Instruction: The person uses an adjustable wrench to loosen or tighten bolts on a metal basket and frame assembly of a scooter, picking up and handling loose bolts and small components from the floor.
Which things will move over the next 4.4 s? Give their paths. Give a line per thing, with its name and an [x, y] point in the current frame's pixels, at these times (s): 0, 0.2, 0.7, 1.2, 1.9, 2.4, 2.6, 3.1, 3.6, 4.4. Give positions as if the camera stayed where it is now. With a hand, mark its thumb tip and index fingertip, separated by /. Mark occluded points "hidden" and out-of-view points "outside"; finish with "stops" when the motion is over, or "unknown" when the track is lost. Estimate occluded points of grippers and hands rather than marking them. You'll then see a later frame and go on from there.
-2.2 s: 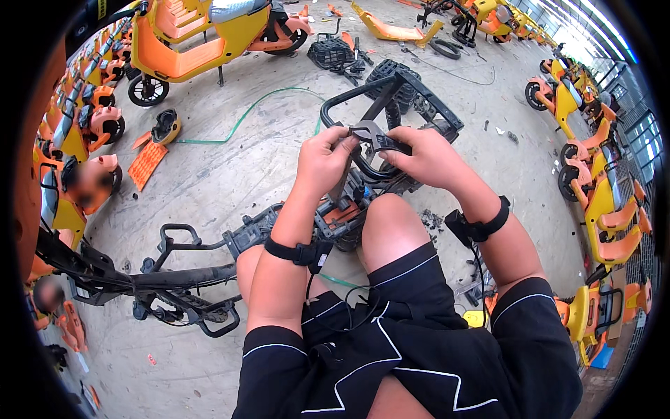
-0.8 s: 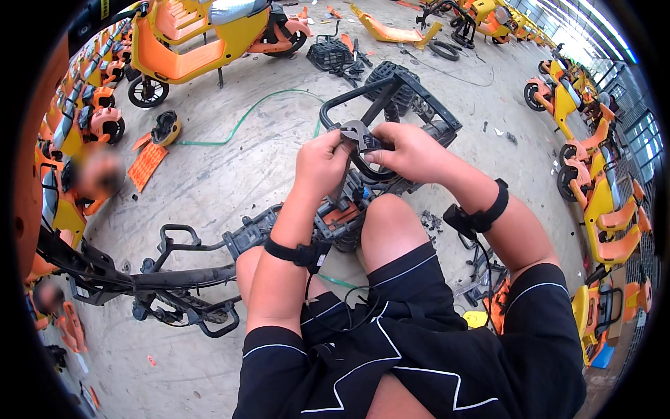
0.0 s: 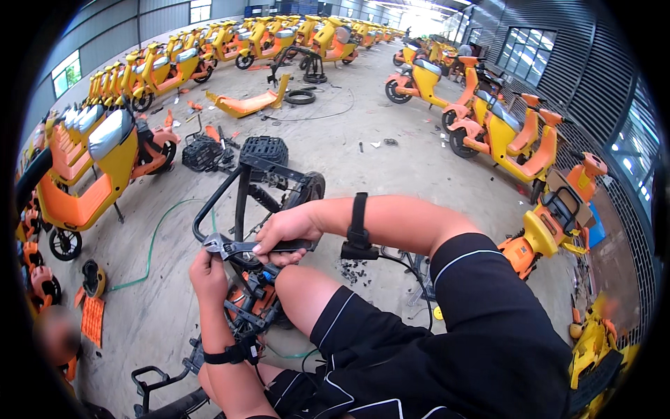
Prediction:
adjustable wrench: [248, 248] [245, 249] [245, 253] [242, 260] [242, 266] [244, 262] [243, 261] [240, 265] [232, 272] [234, 253]
left hand: [217, 251]/[219, 248] [214, 251]/[217, 249] [212, 254]/[217, 247] [213, 258]/[217, 245] [213, 259]/[216, 247] [224, 251]/[227, 240] stops
right hand: [257, 251]/[267, 262] [255, 253]/[267, 264] [254, 258]/[266, 269] [249, 266]/[257, 279] [248, 270]/[253, 283] [254, 261]/[272, 283] [254, 260]/[270, 284] [250, 265]/[260, 290] [240, 273]/[249, 298] [243, 258]/[251, 279]

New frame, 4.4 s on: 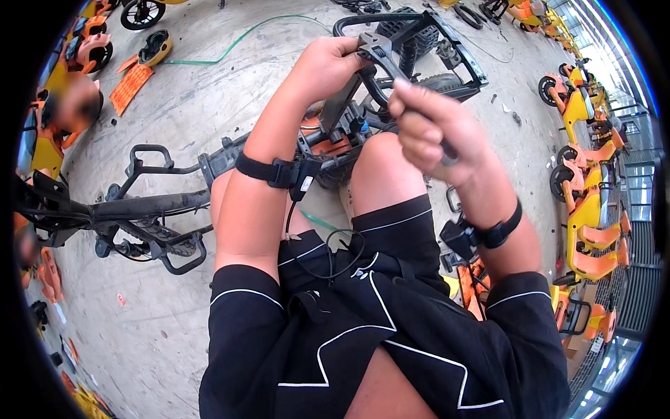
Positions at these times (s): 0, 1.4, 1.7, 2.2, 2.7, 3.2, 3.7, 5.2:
adjustable wrench: [395, 72] [405, 167] [425, 205] [394, 233] [374, 210] [366, 192] [370, 187] [394, 39]
small metal hex bit: hidden [385, 139] [398, 167] [375, 201] [358, 188] [348, 170] [351, 165] hidden
left hand: [364, 59]/[366, 60] [381, 151]/[380, 135] [382, 186]/[377, 160] [367, 207]/[371, 191] [341, 181]/[355, 176] [341, 165]/[352, 160] [346, 164]/[355, 157] [338, 135]/[349, 146]
right hand: [398, 86]/[392, 114] [423, 158]/[396, 176] [445, 198]/[409, 210] [409, 230]/[381, 232] [379, 214]/[365, 220] [367, 194]/[357, 205] [368, 187]/[362, 201] [389, 60]/[380, 27]

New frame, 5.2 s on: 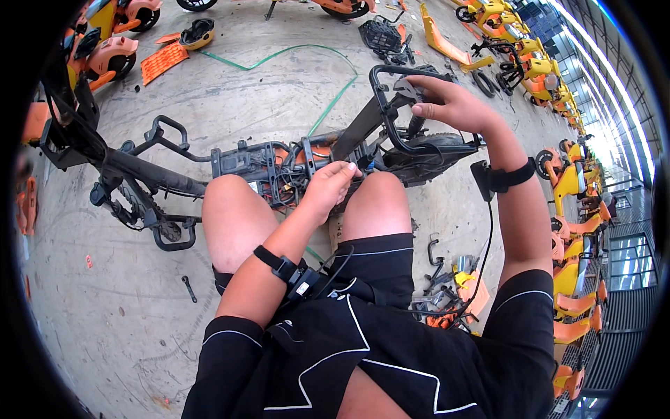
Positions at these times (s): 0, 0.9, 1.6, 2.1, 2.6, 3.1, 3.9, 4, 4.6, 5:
adjustable wrench: [421, 94] [402, 87] [405, 87] [398, 90] hidden hidden [400, 87] stops
left hand: [352, 164]/[358, 177] [361, 170]/[364, 182] [364, 178]/[365, 186] [363, 180]/[364, 188] [363, 160]/[360, 166] [397, 65]/[388, 87] [403, 56]/[379, 68] [402, 58]/[378, 71] [399, 66]/[375, 75] [401, 68]/[378, 74]
right hand: [413, 110]/[411, 82] [412, 99]/[405, 84] [406, 100]/[405, 85] [407, 100]/[399, 86] [407, 100]/[392, 80] [393, 111]/[383, 58] [413, 86]/[409, 86] [412, 86]/[407, 86] [417, 87]/[412, 79] [418, 91]/[415, 82]

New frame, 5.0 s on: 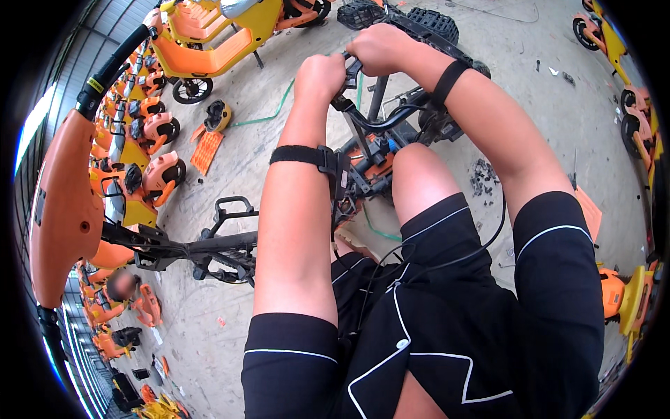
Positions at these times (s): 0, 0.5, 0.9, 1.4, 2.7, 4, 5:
adjustable wrench: [355, 68] [357, 70] [369, 88] [374, 87] [388, 58] [392, 66] [402, 46]
small metal hex bit: hidden hidden hidden hidden [304, 91] [301, 128] [288, 141]
left hand: [335, 59]/[330, 76] [340, 58]/[332, 72] [351, 60]/[333, 73] [302, 62]/[315, 74] [314, 95]/[327, 92] [307, 126]/[320, 131] [294, 137]/[306, 138]
right hand: [370, 61]/[363, 55] [374, 63]/[372, 59] [385, 88]/[388, 87] [393, 89]/[395, 87] [393, 64]/[385, 55] [394, 70]/[389, 60] [401, 50]/[400, 44]

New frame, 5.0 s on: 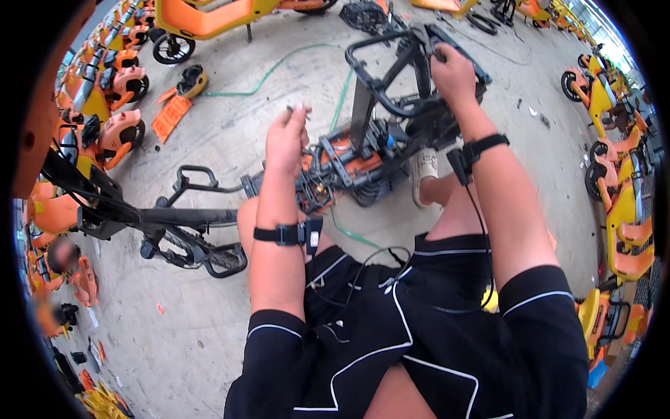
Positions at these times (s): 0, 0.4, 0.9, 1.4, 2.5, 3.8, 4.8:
adjustable wrench: [433, 50] [413, 53] [410, 60] [404, 63] [403, 66] [403, 68] [387, 64]
small metal hex bit: [290, 109] [315, 65] [330, 52] [328, 53] [330, 55] [328, 55] [339, 58]
left hand: [299, 106]/[309, 111] [325, 61]/[336, 70] [344, 53]/[343, 63] [341, 60]/[336, 65] [342, 60]/[340, 64] [338, 62]/[336, 67] [350, 66]/[344, 68]
right hand: [432, 53]/[431, 48] [425, 63]/[419, 61] [423, 70]/[416, 64] [418, 71]/[412, 66] [419, 75]/[413, 68] [418, 76]/[412, 68] [406, 69]/[402, 59]

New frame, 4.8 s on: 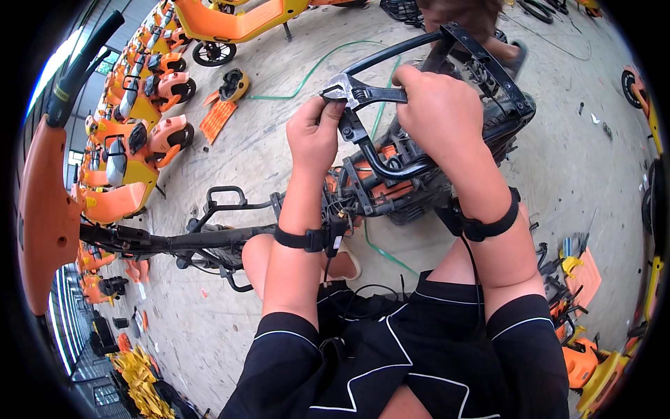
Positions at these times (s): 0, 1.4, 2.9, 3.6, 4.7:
adjustable wrench: [386, 94] [370, 88] [369, 94] [367, 97] [391, 74]
right hand: [412, 98]/[406, 85] [377, 89]/[361, 73] [364, 102]/[392, 98] [363, 105]/[389, 106] [420, 68]/[409, 53]

